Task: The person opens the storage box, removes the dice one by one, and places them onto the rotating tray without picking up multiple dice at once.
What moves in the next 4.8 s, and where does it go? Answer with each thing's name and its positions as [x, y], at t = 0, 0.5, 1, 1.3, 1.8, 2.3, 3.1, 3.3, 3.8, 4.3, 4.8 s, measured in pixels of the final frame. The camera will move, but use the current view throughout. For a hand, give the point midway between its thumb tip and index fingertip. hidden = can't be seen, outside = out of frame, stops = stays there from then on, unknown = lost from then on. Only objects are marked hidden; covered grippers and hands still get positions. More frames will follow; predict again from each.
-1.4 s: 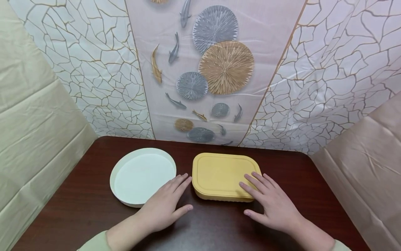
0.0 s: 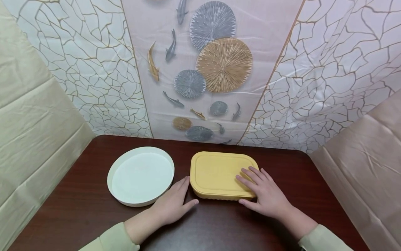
yellow box lid: [224, 174] [224, 174] [224, 174] [224, 174] [224, 173] [224, 174] [225, 173] [226, 172] [227, 170] [228, 167] [230, 163]
right hand: [241, 187] [238, 187] [238, 186] [238, 186] [240, 187] [240, 190] [242, 188] [242, 187] [245, 184] [249, 181] [257, 171]

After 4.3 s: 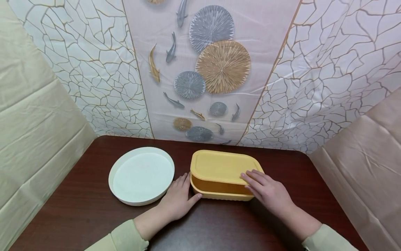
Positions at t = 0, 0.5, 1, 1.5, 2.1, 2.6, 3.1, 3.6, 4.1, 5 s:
yellow box lid: [227, 167] [229, 163] [234, 154] [259, 149] [280, 162] [291, 174] [292, 184] [289, 188] stops
right hand: [248, 180] [255, 170] [267, 162] [289, 161] [314, 170] [324, 181] [320, 193] [317, 199] [313, 201] [312, 202]

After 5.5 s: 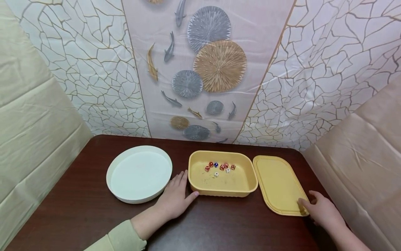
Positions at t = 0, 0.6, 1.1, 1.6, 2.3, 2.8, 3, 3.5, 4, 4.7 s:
left hand: [196, 180] [197, 180] [197, 180] [196, 180] [189, 175] [179, 175] [178, 175] [178, 175] [167, 176] [149, 176]
right hand: [306, 194] [307, 185] [299, 178] [287, 169] [273, 162] [262, 160] [256, 160] [240, 167] [234, 170] [231, 170]

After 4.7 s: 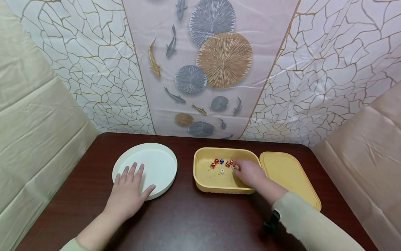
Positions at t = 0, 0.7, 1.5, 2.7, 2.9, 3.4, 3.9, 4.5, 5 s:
small white die: [234, 167] [234, 167] [234, 166] [235, 165] [234, 163] [228, 161] [216, 158] [196, 155] [180, 156]
right hand: [237, 167] [238, 167] [239, 167] [238, 166] [237, 163] [231, 161] [219, 159] [199, 156] [183, 157]

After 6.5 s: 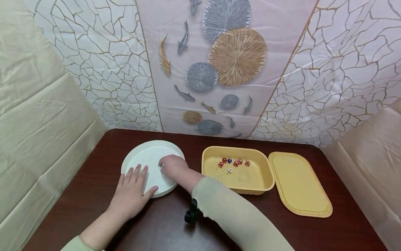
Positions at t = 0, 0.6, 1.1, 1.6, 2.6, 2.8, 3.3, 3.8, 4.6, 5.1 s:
right hand: [166, 167] [164, 165] [167, 154] [186, 155] [221, 160] [222, 162] [230, 166] stops

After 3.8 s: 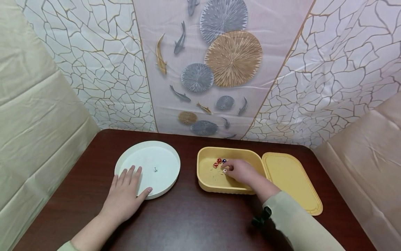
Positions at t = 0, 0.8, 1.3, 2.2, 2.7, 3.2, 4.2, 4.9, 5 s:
small white die: [225, 171] [225, 171] [225, 168] [214, 161] [197, 159] [183, 159] [156, 172] [153, 180] [153, 180]
right hand: [227, 169] [228, 170] [228, 167] [217, 161] [200, 158] [186, 159] [161, 172] [160, 178] [160, 178]

